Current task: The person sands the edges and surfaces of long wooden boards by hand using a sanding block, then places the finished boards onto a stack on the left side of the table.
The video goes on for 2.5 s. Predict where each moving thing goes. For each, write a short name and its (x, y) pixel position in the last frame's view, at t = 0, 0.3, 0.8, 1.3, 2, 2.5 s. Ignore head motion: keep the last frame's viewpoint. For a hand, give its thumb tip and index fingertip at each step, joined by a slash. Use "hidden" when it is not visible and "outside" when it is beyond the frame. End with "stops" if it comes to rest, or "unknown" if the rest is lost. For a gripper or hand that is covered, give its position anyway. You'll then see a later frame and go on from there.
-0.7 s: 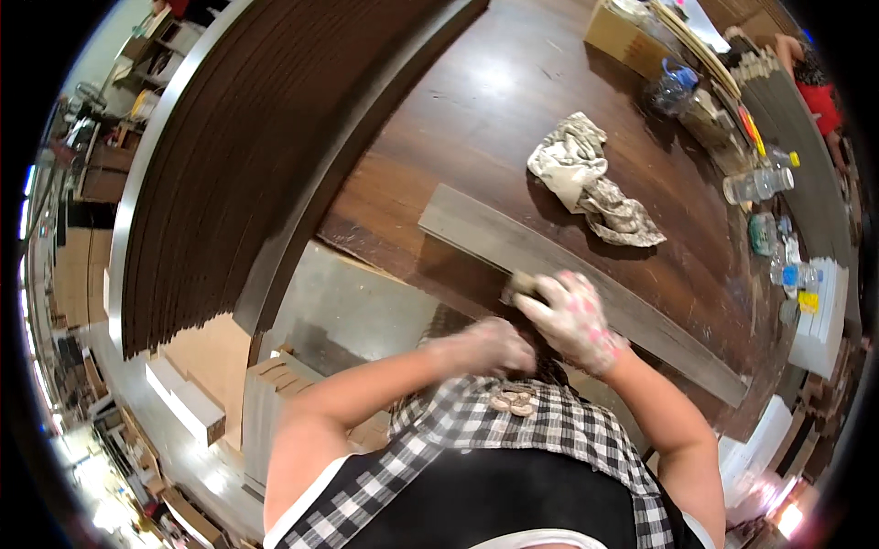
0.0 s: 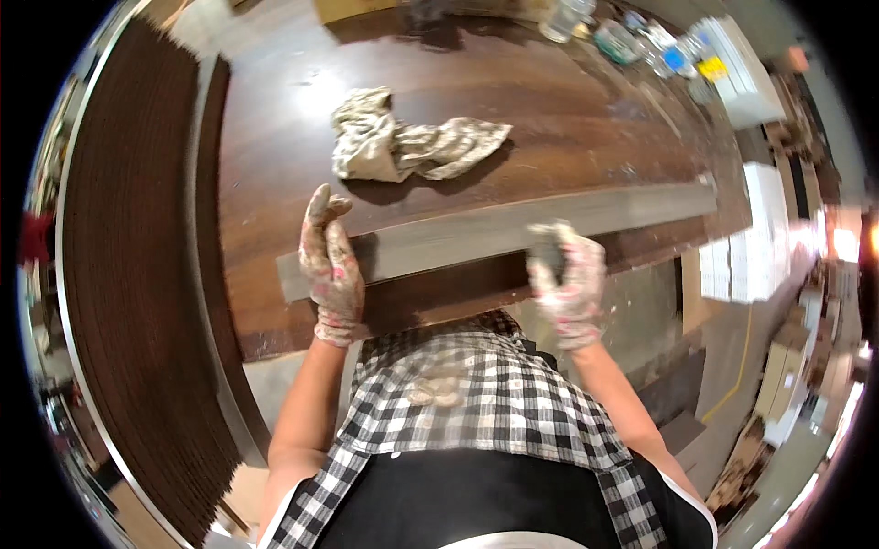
sanding block: (547, 251) (611, 232) (704, 216) (727, 205) (727, 183) (630, 132)
long gray wooden board: (474, 235) (474, 235) (474, 235) (486, 226) (486, 215) (369, 181)
left hand: (333, 223)/(326, 187) (418, 202)/(414, 159) (542, 223)/(559, 179) (551, 254)/(543, 187) (532, 253)/(528, 180) (306, 278)/(357, 269)
right hand: (532, 259)/(545, 231) (602, 240)/(616, 217) (698, 218)/(715, 207) (724, 203)/(735, 198) (723, 189)/(736, 170) (634, 154)/(647, 116)

